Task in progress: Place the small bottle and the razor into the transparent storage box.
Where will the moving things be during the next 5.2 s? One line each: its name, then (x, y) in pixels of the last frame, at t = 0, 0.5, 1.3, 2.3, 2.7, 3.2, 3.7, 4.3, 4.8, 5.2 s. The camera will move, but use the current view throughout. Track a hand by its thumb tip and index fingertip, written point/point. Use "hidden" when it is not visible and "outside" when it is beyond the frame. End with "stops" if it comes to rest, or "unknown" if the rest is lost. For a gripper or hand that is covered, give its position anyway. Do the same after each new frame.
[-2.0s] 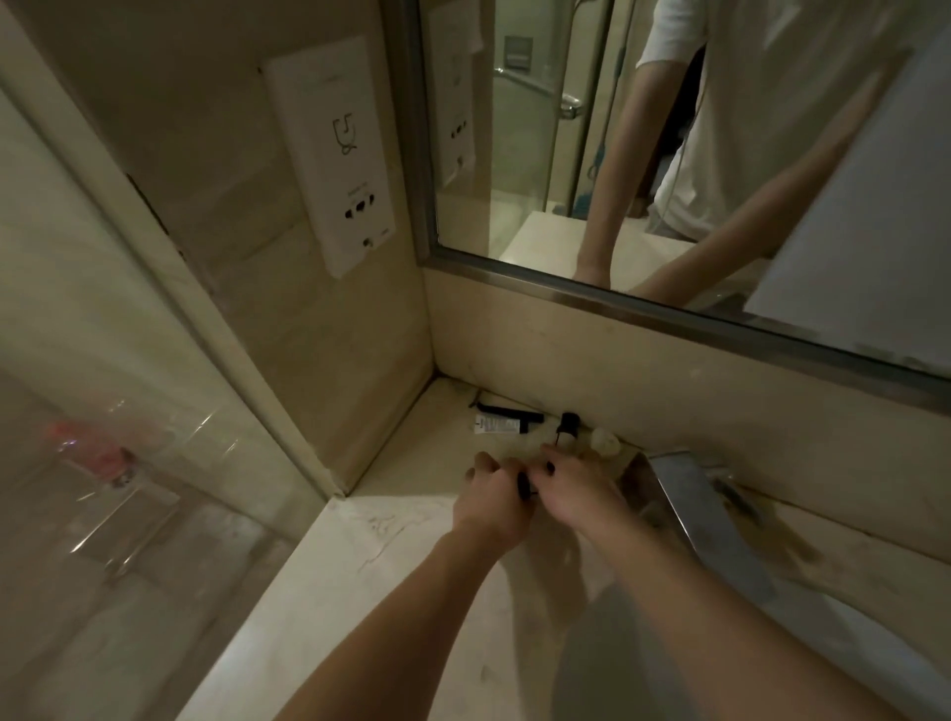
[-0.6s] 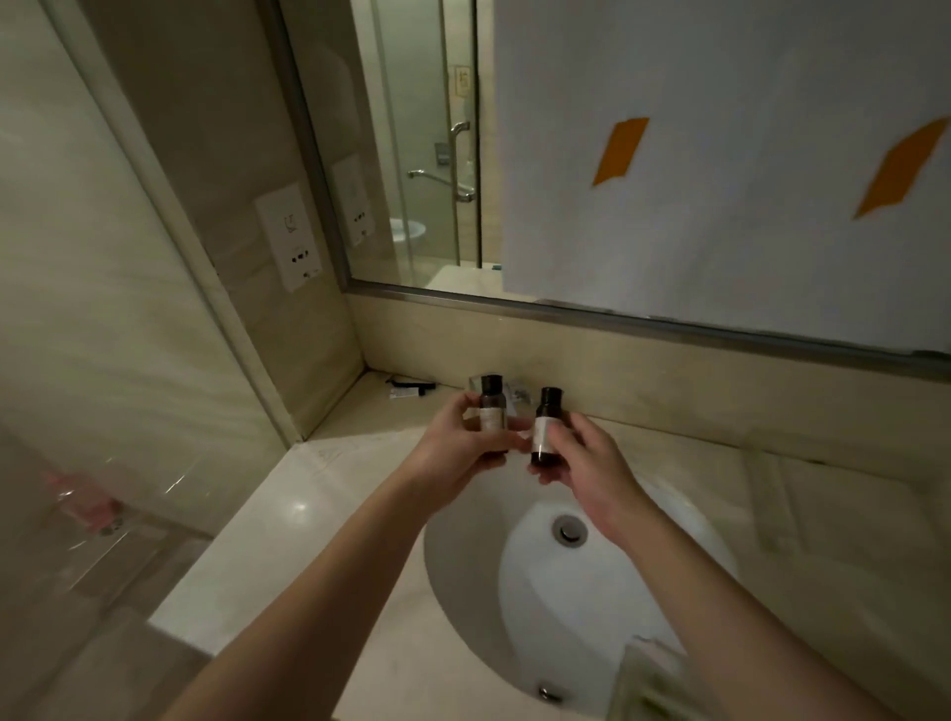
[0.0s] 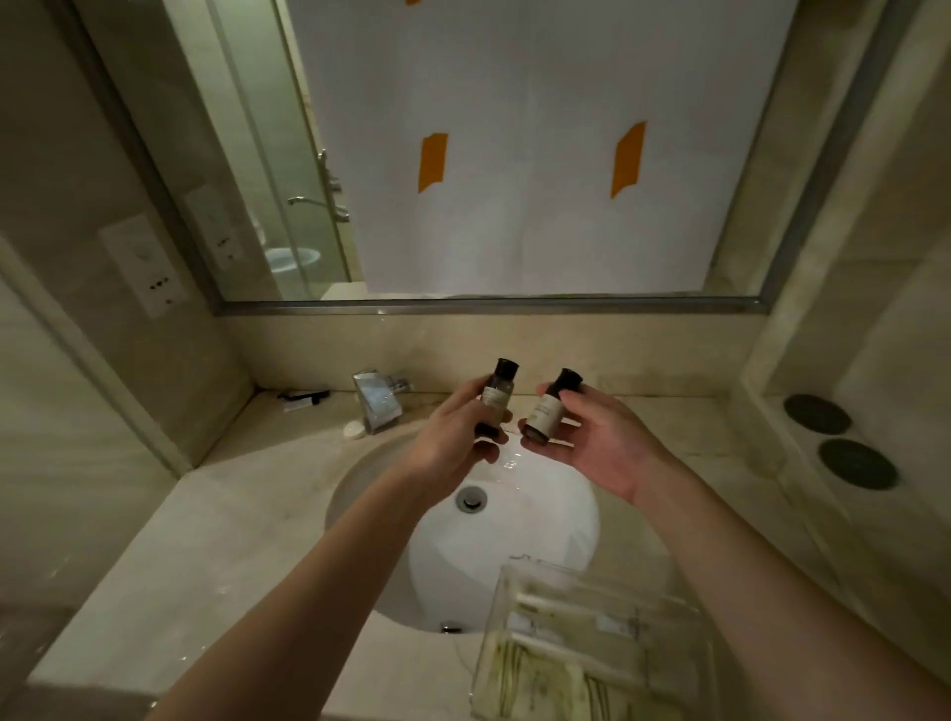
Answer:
small dark bottle with white label: (496, 395) (573, 427) (584, 491) (547, 665) (549, 663) (543, 656) stops
small dark bottle with white label: (550, 409) (639, 458) (671, 514) (612, 687) (595, 680) stops
small white tube with black cap: (299, 404) (299, 404) (299, 404) (299, 404) (299, 404) (299, 404) (299, 404) (299, 404) (305, 411) (277, 401)
black razor: (305, 394) (305, 394) (305, 394) (305, 394) (305, 394) (305, 394) (305, 394) (305, 394) (318, 408) (310, 393)
left hand: (494, 416)/(505, 385) (574, 451)/(574, 418) (581, 523)/(577, 497) (533, 644)/(545, 636) (533, 646)/(542, 632) (454, 544)/(452, 523) (288, 463)/(287, 457) (288, 409)/(291, 396) (302, 410)/(303, 408) (271, 406)/(286, 404)
right hand: (552, 396)/(535, 393) (641, 466)/(641, 442) (663, 531)/(659, 497) (604, 691)/(604, 667) (592, 686)/(588, 660) (488, 552)/(489, 549) (335, 459)/(337, 452) (304, 409)/(306, 386) (321, 406)/(322, 407) (308, 408)/(307, 405)

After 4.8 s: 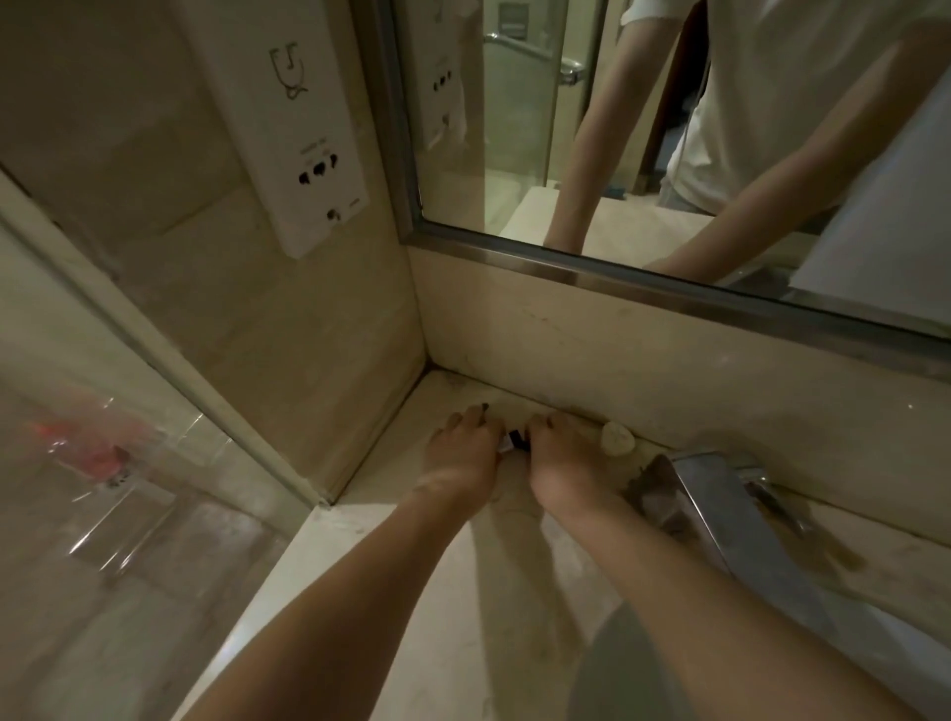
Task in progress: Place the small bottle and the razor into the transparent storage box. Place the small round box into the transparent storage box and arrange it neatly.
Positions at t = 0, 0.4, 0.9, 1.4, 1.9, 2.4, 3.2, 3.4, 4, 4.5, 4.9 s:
small white tube with black cap: (505, 443) (481, 444) (652, 707) outside outside outside outside outside outside stops
black razor: (525, 439) (530, 426) (774, 700) outside hidden outside outside outside outside stops
left hand: (502, 442)/(498, 429) (469, 451)/(492, 449) outside/(653, 681) outside outside outside outside outside outside (604, 720)/(566, 702) (565, 483)/(555, 451)
right hand: (534, 441)/(531, 438) (526, 460)/(522, 450) outside outside unknown

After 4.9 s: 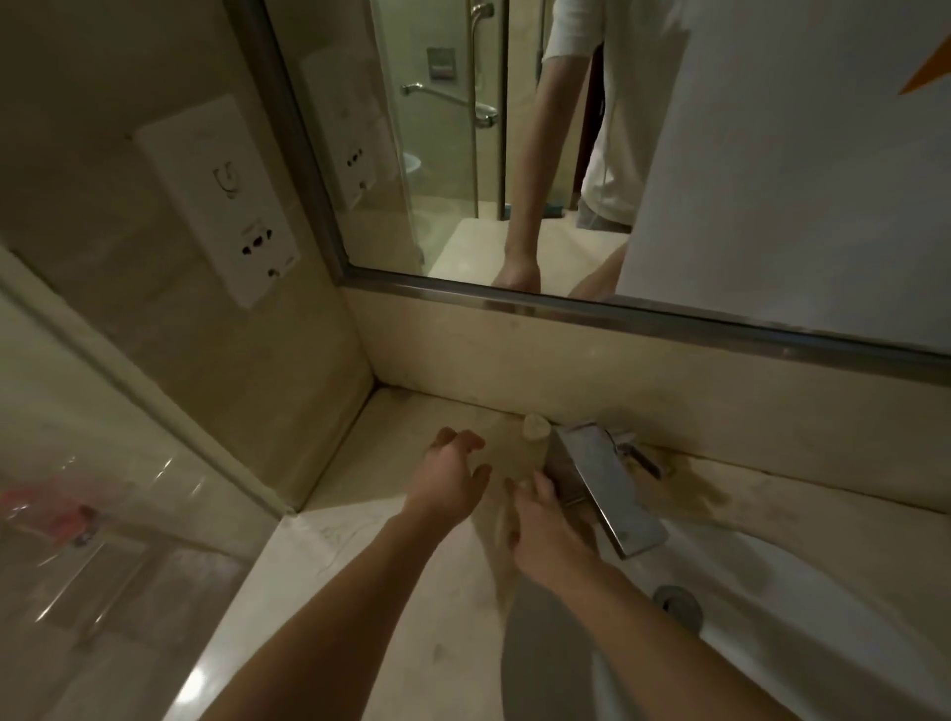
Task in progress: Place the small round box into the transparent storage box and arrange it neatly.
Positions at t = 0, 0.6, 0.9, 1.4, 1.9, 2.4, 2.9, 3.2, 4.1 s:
small round white box: (535, 428) (524, 465) (518, 484) (508, 518) (584, 630) outside outside outside outside
small round white box: hidden hidden hidden (553, 554) (635, 620) outside outside outside outside
left hand: (489, 464)/(481, 441) (536, 442)/(535, 412) (521, 462)/(513, 433) (537, 561)/(524, 521) outside outside outside outside outside
right hand: (514, 532)/(509, 483) (519, 527)/(513, 493) (529, 520)/(523, 504) (576, 579)/(555, 568) outside outside outside outside outside

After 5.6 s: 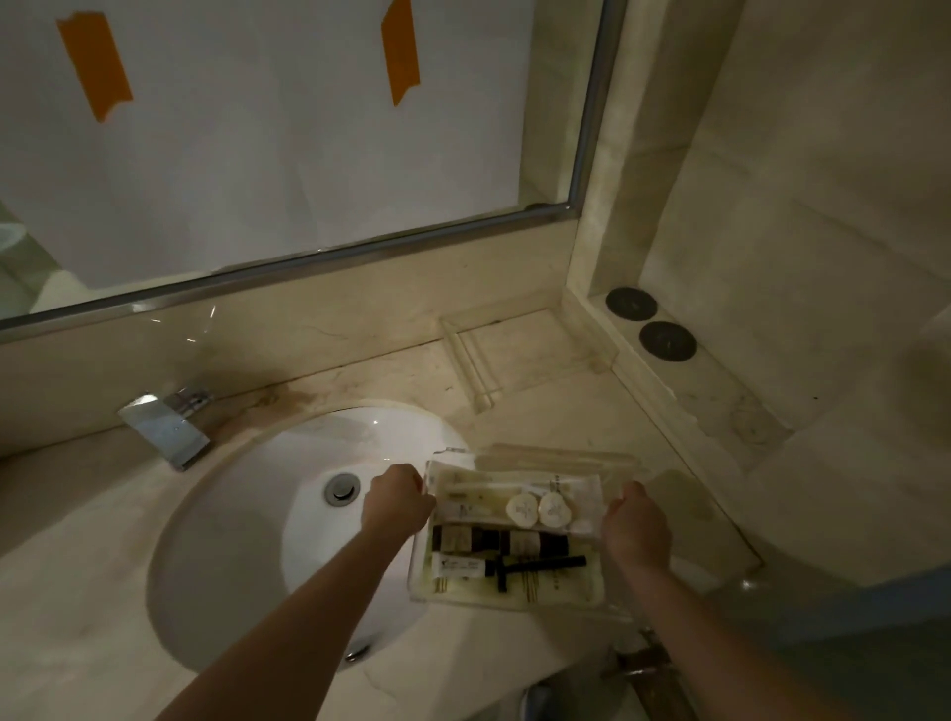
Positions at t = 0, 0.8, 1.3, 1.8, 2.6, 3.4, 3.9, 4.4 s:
transparent storage tray with toiletries: (513, 535) (562, 437) (529, 434) (527, 430) (529, 417) (527, 413) (528, 412) (528, 383)
left hand: (428, 501)/(425, 498) (480, 409)/(486, 409) (445, 421)/(448, 415) (440, 422)/(450, 456) (477, 425)/(455, 451) (569, 427)/(551, 399) (506, 481)/(485, 424) (499, 439)/(485, 395)
right hand: (623, 501)/(624, 498) (639, 406)/(636, 413) (603, 399)/(599, 409) (608, 404)/(608, 430) (553, 407)/(604, 416) (576, 400)/(603, 409) (603, 421)/(602, 443) (596, 405)/(594, 414)

